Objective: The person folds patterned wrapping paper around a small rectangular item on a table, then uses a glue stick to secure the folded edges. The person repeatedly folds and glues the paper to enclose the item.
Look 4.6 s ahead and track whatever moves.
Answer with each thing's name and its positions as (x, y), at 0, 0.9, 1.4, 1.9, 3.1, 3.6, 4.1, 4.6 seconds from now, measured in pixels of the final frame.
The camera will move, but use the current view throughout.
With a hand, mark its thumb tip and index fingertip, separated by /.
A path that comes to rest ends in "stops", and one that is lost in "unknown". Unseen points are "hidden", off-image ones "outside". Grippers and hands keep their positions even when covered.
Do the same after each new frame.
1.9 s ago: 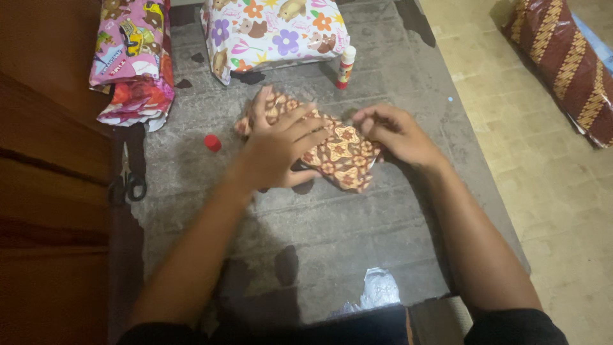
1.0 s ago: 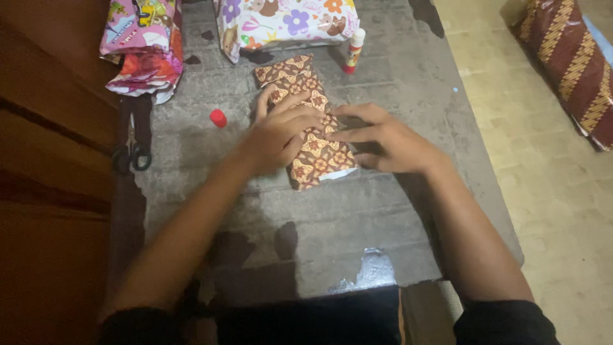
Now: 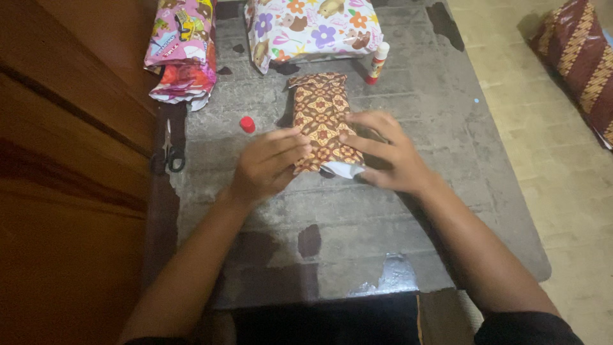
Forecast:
brown batik-patterned wrapped package: (324, 125) (322, 130) (323, 129) (326, 128) (356, 127) (368, 122) stops
glue stick: (377, 63) (377, 63) (377, 63) (377, 63) (370, 63) (357, 128) (341, 156) (333, 155)
left hand: (303, 160)/(308, 147) (309, 200)/(307, 173) (307, 167)/(317, 157) (289, 150)/(306, 145) (319, 161)/(315, 151) (315, 154)/(314, 145) (308, 152)/(308, 145) (310, 154)/(311, 141)
right hand: (353, 173)/(343, 137) (365, 162)/(345, 149) (342, 170)/(345, 120) (347, 182)/(347, 126) (367, 75)/(373, 55) (356, 134)/(357, 117) (338, 163)/(343, 145) (327, 164)/(336, 151)

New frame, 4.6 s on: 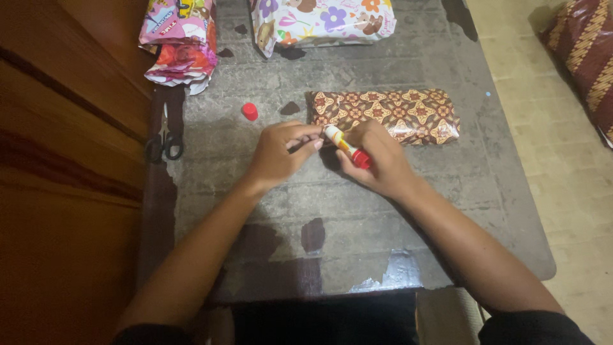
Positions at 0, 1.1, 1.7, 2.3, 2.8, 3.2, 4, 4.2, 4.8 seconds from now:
glue stick: (347, 147) (342, 155) (345, 162) (332, 151) (343, 144) (344, 152) (355, 134) (357, 131) (356, 137)
left hand: (319, 144)/(320, 130) (312, 137)/(319, 129) (310, 139)/(319, 129) (312, 148)/(316, 136) (315, 149)/(319, 132) (311, 150)/(320, 131) stops
right hand: (339, 155)/(349, 142) (334, 167)/(339, 152) (339, 173)/(343, 160) (338, 175)/(345, 168) (343, 161)/(345, 146) (339, 165)/(344, 146) (349, 138)/(359, 129) (351, 131)/(361, 127) (357, 133)/(357, 134)

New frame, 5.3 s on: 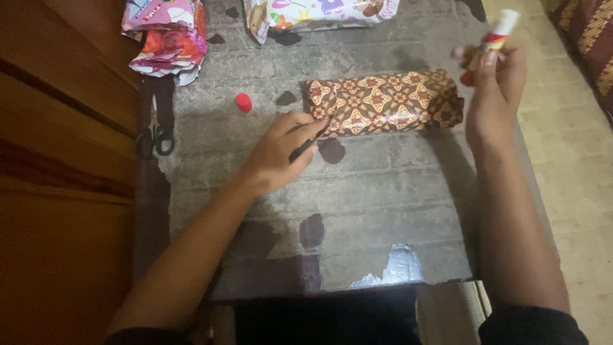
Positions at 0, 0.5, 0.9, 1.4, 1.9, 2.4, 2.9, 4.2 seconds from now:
glue stick: (491, 45) (476, 57) (471, 62) stops
left hand: (311, 151)/(324, 120) (314, 151)/(325, 120) (312, 149)/(324, 120) (312, 146)/(325, 127) (312, 148)/(325, 133) (319, 140)/(320, 129) (322, 144)/(320, 127) (322, 146)/(319, 119)
right hand: (484, 52)/(482, 48) (466, 65)/(478, 58) (481, 72)/(506, 48) (368, 121)/(350, 102) (359, 139)/(333, 121) (336, 139)/(339, 132) (332, 143)/(336, 132) (327, 142)/(329, 127)

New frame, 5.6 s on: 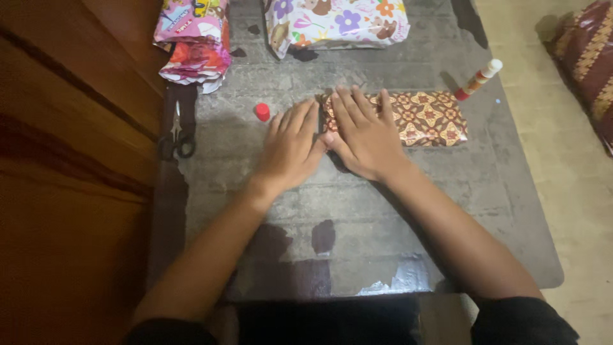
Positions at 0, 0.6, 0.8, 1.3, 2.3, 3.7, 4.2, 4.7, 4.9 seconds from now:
brown batik-patterned wrapped package: (396, 119) (400, 120) (406, 121) (401, 117) (379, 127) (362, 120) (361, 115) (358, 112) (355, 107)
red glue cap: (262, 112) (262, 112) (262, 112) (262, 112) (234, 113) (225, 120) stops
left hand: (323, 140)/(315, 103) (324, 132)/(319, 102) (332, 131)/(331, 95) (339, 131)/(337, 92) (339, 163)/(334, 106) (356, 150)/(354, 117) (353, 150)/(354, 130) (345, 144)/(348, 133) (342, 145)/(347, 132)
right hand: (328, 135)/(337, 95) (335, 134)/(345, 90) (359, 120)/(360, 88) (351, 122)/(360, 88) (406, 112)/(405, 100) (386, 151)/(382, 99) (380, 152)/(380, 123) (382, 156)/(382, 129) (388, 152)/(385, 130)

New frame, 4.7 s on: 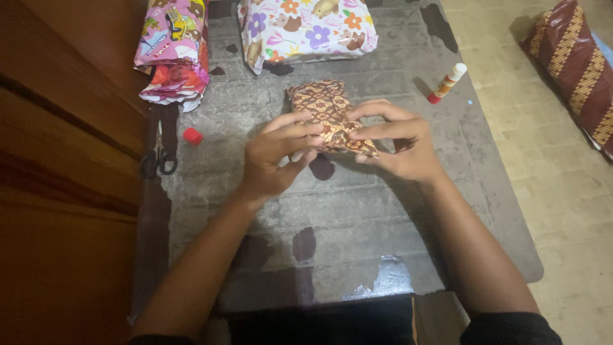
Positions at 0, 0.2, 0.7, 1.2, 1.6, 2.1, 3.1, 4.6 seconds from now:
brown batik-patterned wrapped package: (328, 120) (324, 116) (326, 117) (324, 124) (326, 131) (327, 128) (321, 117) (339, 184)
left hand: (318, 153)/(320, 141) (314, 154)/(318, 141) (307, 143)/(306, 147) (330, 176)/(323, 157) (314, 209)/(305, 184) (314, 187)/(306, 162) (288, 142)/(283, 117) (296, 139)/(291, 106)
right hand: (355, 162)/(352, 136) (360, 158)/(355, 137) (364, 134)/(364, 136) (357, 178)/(348, 152) (346, 186)/(337, 165) (343, 168)/(342, 123) (328, 180)/(318, 133) (331, 158)/(340, 125)

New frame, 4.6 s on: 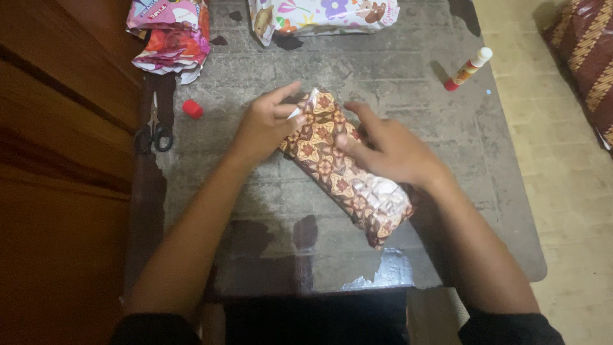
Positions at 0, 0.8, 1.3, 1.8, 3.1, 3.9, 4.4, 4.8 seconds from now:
brown batik-patterned wrapped package: (346, 169) (334, 187) (336, 184) (339, 178) stops
left hand: (303, 119)/(299, 82) (303, 117)/(299, 90) (301, 115)/(301, 96) (305, 117)/(302, 104) (312, 111)/(309, 97) (308, 115)/(312, 102) (295, 120)/(316, 100) (287, 120)/(317, 109)
right hand: (341, 141)/(350, 106) (334, 114)/(334, 116) (346, 102)/(350, 117) (353, 96)/(355, 109) (341, 111)/(348, 90) (346, 109)/(350, 91) (340, 115)/(343, 97) (367, 103)/(372, 91)

